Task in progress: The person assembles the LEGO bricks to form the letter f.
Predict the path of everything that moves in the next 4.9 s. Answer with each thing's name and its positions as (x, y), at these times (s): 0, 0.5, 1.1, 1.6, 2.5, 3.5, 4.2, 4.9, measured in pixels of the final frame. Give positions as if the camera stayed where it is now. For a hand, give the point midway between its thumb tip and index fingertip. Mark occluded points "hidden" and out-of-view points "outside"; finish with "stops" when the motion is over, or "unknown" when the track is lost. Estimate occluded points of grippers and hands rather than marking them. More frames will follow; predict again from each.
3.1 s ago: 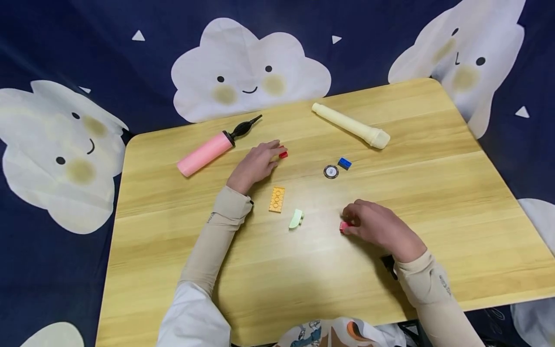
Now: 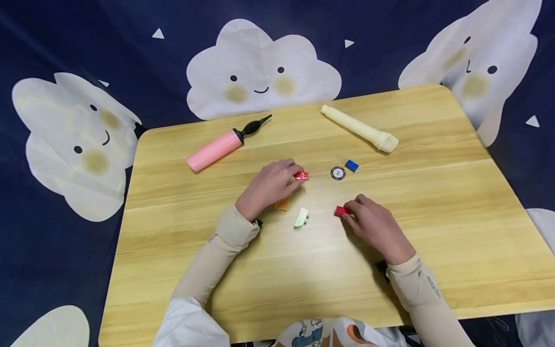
red LEGO brick: (301, 175) (320, 198) (328, 217) (326, 229) (323, 234) hidden hidden hidden
red LEGO brick: (341, 211) (350, 206) (349, 211) (339, 224) (334, 232) (327, 231) stops
left hand: (303, 178) (322, 201) (328, 220) (329, 232) (327, 236) (323, 233) stops
right hand: (345, 215) (354, 210) (354, 216) (342, 229) (337, 236) stops

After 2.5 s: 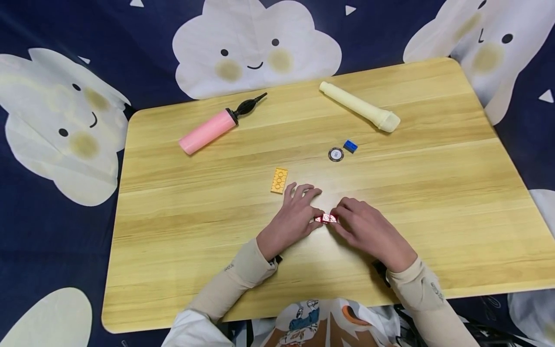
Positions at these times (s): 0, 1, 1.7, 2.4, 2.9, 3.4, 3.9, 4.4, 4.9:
left hand: (323, 221) (319, 218) (319, 218) (319, 219) (319, 218) (318, 219) (320, 219) (284, 178) (278, 189)

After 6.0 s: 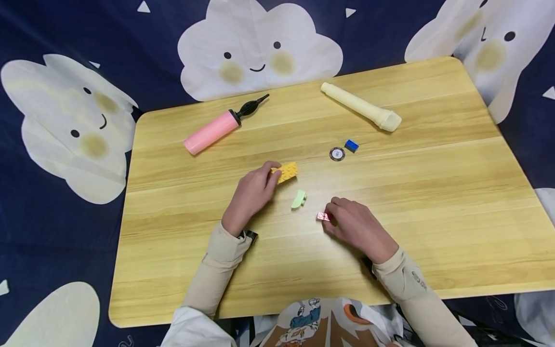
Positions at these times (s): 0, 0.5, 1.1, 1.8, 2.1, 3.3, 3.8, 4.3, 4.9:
yellow LEGO plate: (285, 173) (300, 191) (302, 203) (314, 211) (317, 211) (322, 209) stops
left hand: (280, 170) (292, 184) (296, 195) (306, 205) (310, 207) (320, 205) stops
right hand: (327, 222) (326, 220) (319, 217) (324, 213) stops

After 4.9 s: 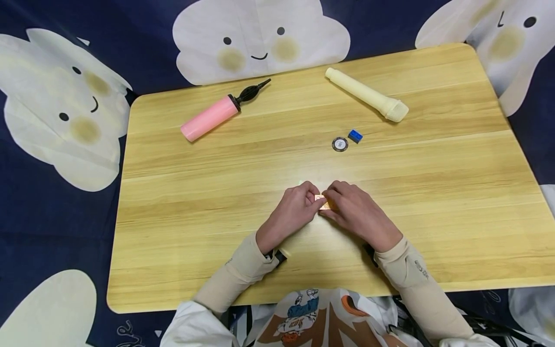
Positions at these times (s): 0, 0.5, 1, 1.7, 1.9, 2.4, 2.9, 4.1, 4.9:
yellow LEGO plate: (323, 202) (324, 202) (327, 203) (330, 192) (330, 189) (346, 192) (345, 193) (343, 192) (334, 192)
small blue LEGO brick: (355, 136) (355, 136) (355, 136) (355, 136) (355, 136) (355, 136) (355, 136) (355, 144) (340, 165)
left hand: (321, 199) (321, 199) (323, 199) (325, 192) (326, 190) (336, 197) (342, 196) (337, 194) (328, 196)
right hand: (322, 206) (323, 205) (327, 203) (334, 196) (333, 194) (354, 173) (366, 146) (357, 147) (339, 166)

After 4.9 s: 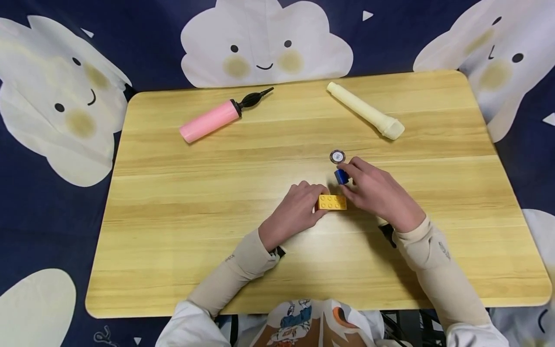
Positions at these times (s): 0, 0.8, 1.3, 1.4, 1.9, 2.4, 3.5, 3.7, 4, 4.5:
yellow LEGO plate: (332, 202) (322, 201) (320, 200) (320, 200) (319, 200) (318, 200) (319, 200) (319, 203) (322, 210) (320, 219)
small blue LEGO brick: (342, 176) (331, 195) (328, 199) (327, 199) (325, 197) (325, 198) (326, 199) (327, 202) (329, 207) (325, 218)
left hand: (326, 206) (320, 202) (320, 201) (319, 201) (320, 201) (319, 202) (320, 203) (324, 207) (325, 214) (323, 223)
right hand: (340, 177) (329, 198) (326, 203) (325, 203) (324, 203) (324, 203) (324, 202) (325, 207) (329, 214) (326, 221)

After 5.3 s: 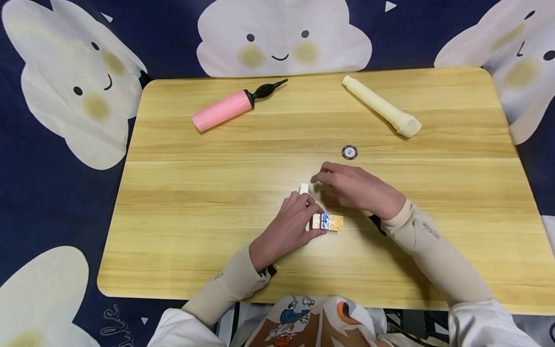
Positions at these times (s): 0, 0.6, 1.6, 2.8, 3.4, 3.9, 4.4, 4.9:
yellow LEGO plate: (332, 223) (327, 225) (322, 227) (326, 224) (326, 215) (314, 209) (314, 204) (314, 204)
small blue LEGO brick: (325, 222) (320, 224) (316, 226) (319, 223) (319, 214) (321, 208) (319, 202) (319, 201)
light green curved LEGO brick: (304, 189) (304, 188) (298, 181) (320, 184) (326, 191) (330, 193) (332, 199) (332, 201)
left hand: (322, 226) (317, 229) (313, 231) (316, 228) (317, 220) (318, 214) (317, 208) (317, 207)
right hand: (321, 188) (308, 193) (299, 188) (314, 187) (318, 194) (323, 198) (324, 203) (323, 205)

